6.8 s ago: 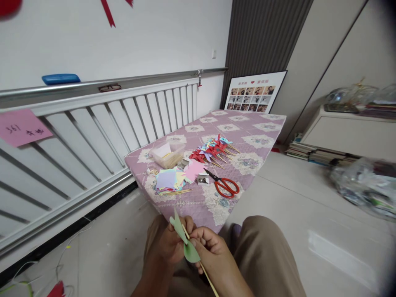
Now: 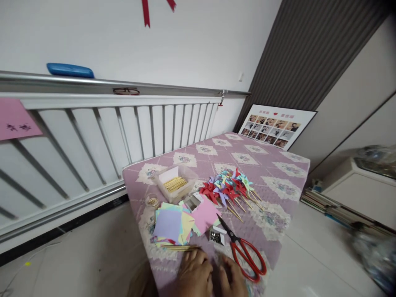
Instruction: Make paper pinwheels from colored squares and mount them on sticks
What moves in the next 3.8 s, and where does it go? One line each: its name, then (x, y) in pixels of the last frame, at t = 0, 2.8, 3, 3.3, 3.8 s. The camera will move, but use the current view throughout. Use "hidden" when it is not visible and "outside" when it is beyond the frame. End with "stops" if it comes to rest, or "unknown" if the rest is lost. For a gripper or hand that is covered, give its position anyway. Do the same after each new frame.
lavender paper square: (168, 224) hidden (194, 294) (204, 288) (187, 279)

